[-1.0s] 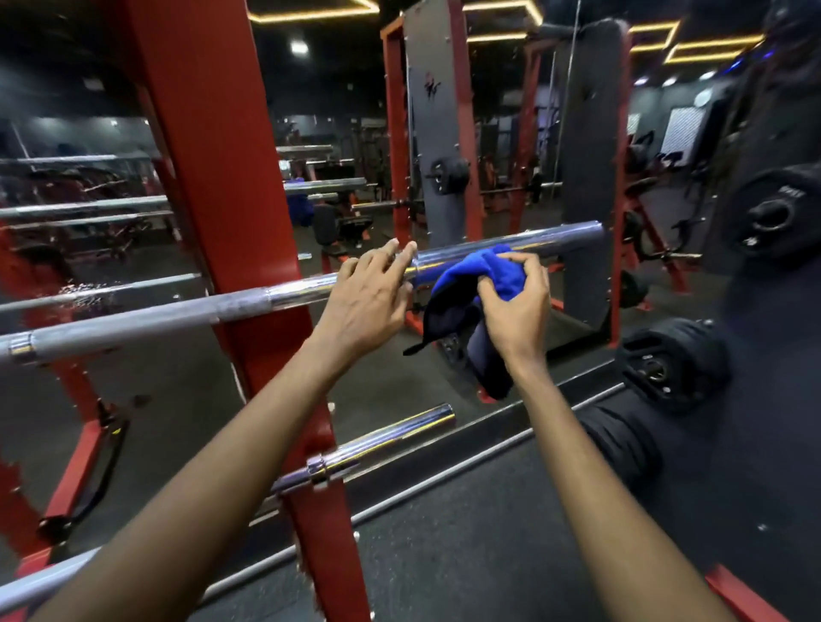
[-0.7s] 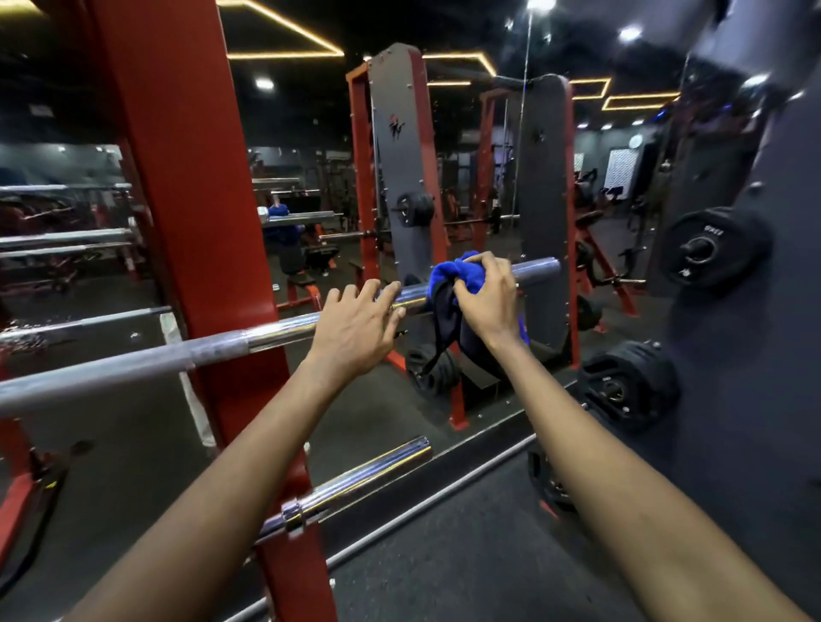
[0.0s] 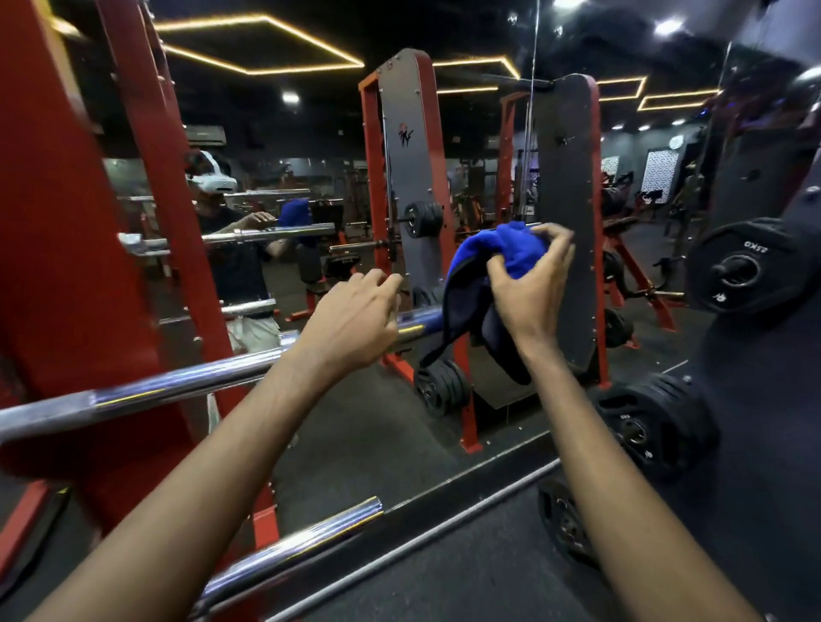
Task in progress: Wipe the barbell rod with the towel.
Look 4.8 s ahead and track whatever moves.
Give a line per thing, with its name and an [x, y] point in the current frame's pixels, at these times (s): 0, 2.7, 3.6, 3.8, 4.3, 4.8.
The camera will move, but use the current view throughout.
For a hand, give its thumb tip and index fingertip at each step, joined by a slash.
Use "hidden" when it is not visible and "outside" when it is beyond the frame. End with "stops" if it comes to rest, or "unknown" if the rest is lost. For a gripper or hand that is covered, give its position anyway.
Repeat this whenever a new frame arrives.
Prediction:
blue and black towel: [488, 282] [543, 317] [518, 313] [491, 323] [478, 326] [390, 348]
left hand: [404, 301]/[397, 292] [447, 333]/[422, 297] [384, 337]/[352, 319] [347, 337]/[335, 322] [286, 371]/[279, 329] [269, 369]/[258, 354]
right hand: [499, 260]/[528, 240] [519, 304]/[532, 288] [458, 302]/[466, 278] [440, 322]/[455, 292] [426, 317]/[436, 292] [340, 346]/[349, 310]

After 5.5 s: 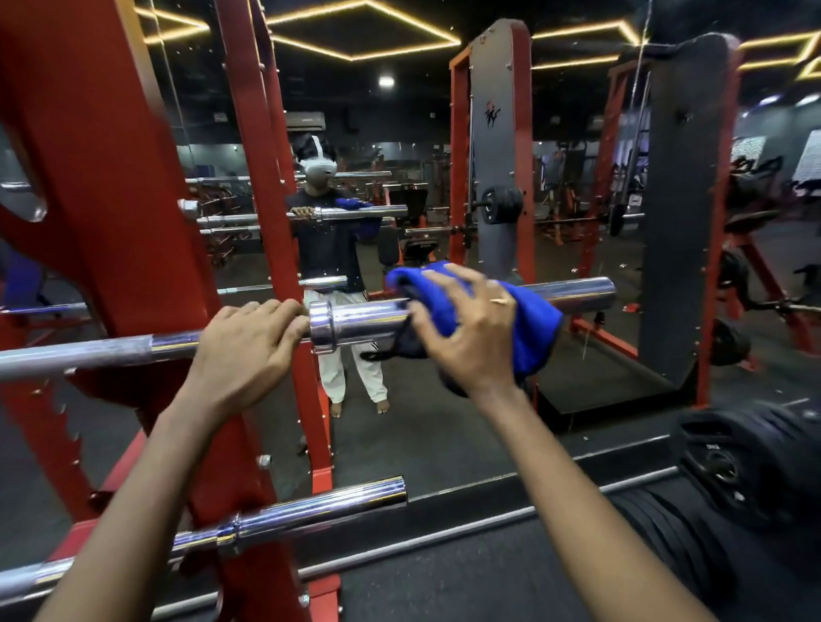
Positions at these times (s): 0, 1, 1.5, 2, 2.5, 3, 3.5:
blue and black towel: [477, 321] hidden hidden [465, 358] [450, 328] [438, 327] [573, 310]

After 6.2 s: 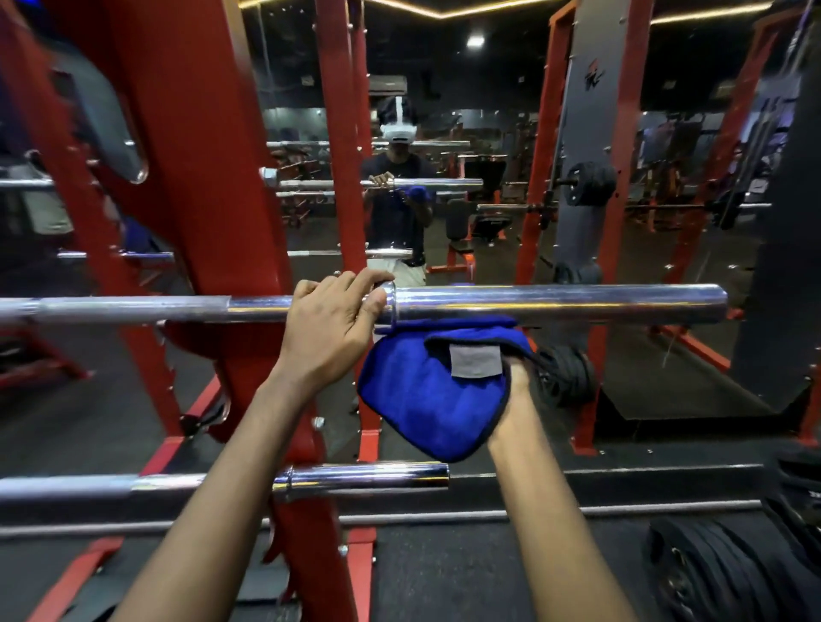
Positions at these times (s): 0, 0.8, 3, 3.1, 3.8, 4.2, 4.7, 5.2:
blue and black towel: [439, 382] [471, 336] hidden hidden [253, 319] [296, 330] [297, 337] [231, 330]
left hand: [375, 290]/[387, 279] [285, 353]/[301, 297] unknown
right hand: [451, 332]/[470, 337] [394, 309]/[425, 273] unknown

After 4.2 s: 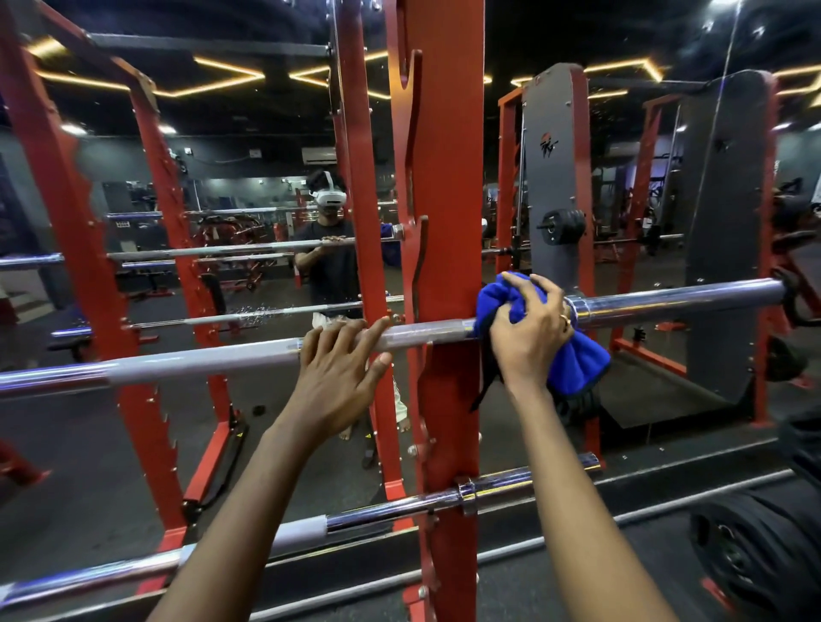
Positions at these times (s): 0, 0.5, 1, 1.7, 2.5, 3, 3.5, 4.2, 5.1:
blue and black towel: [536, 336] [535, 343] [483, 343] [398, 369] [357, 362] [301, 395] [250, 426] [325, 360] [259, 368]
left hand: [381, 354]/[382, 317] [384, 349]/[387, 318] [302, 358]/[305, 314] [296, 360]/[300, 326] [193, 377]/[204, 341] [196, 386]/[202, 340] [195, 397]/[201, 342] [123, 365]/[140, 351] [103, 367]/[120, 357]
right hand: [501, 308]/[502, 278] [491, 302]/[501, 299] [472, 322]/[472, 300] [358, 347]/[359, 320] [304, 314]/[324, 310] unknown

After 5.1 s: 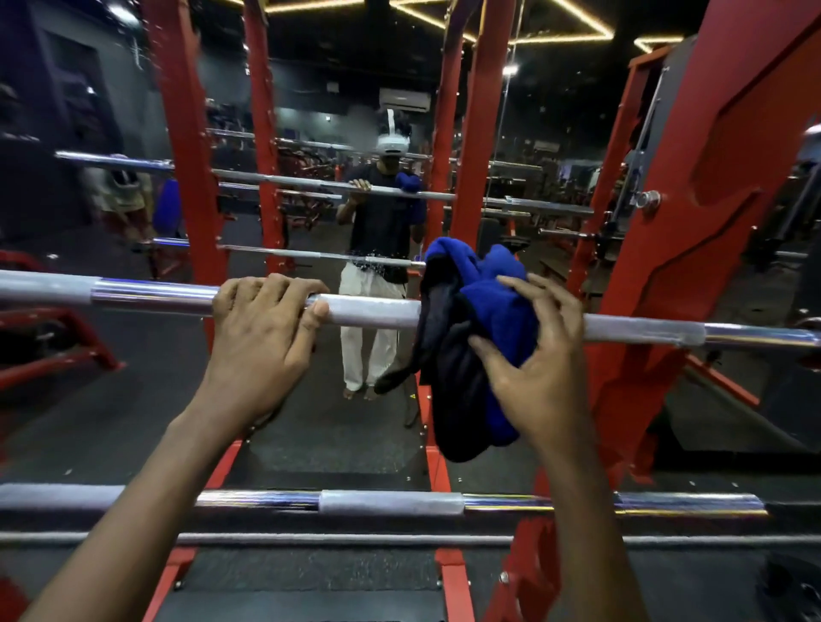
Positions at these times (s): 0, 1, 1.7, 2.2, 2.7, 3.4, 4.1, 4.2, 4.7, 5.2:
blue and black towel: [475, 336] [402, 333] [497, 368] [490, 350] [480, 326] [395, 332] [250, 309] [172, 314] [212, 344] hidden
left hand: [310, 301]/[315, 292] [237, 306]/[230, 282] [229, 307]/[221, 294] [226, 305]/[221, 294] [228, 306]/[221, 294] [149, 297]/[173, 269] [28, 303]/[53, 269] [24, 302]/[52, 270] [30, 305]/[49, 268] [35, 302]/[54, 271]
right hand: [476, 339]/[507, 285] [380, 290]/[420, 277] [508, 361]/[541, 371] unknown

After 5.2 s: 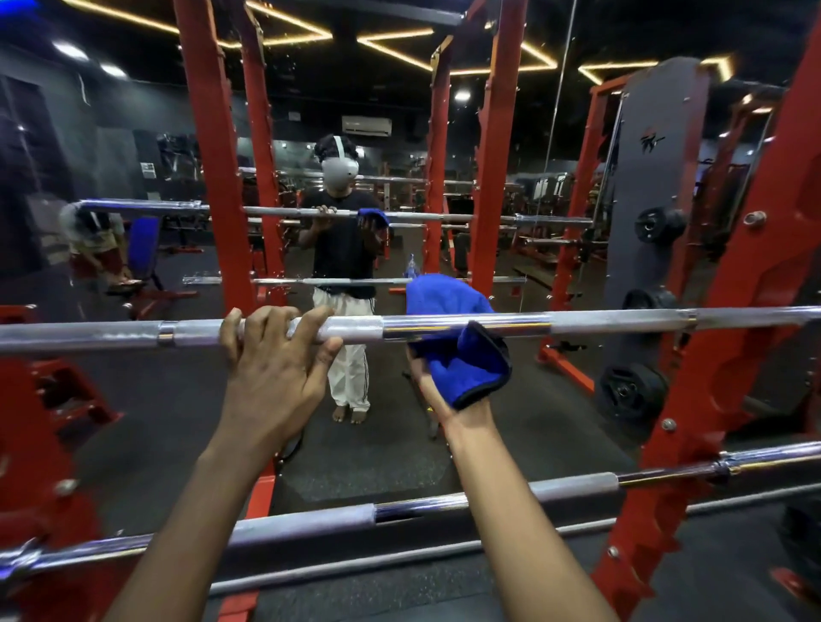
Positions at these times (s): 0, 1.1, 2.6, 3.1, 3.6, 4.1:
blue and black towel: hidden [497, 311] [366, 329] [352, 331] [338, 333] [338, 299]
left hand: [329, 342]/[320, 314] [277, 320]/[274, 316] [157, 342]/[172, 316] [155, 342]/[173, 314] [158, 343]/[174, 315] [69, 351]/[83, 311]

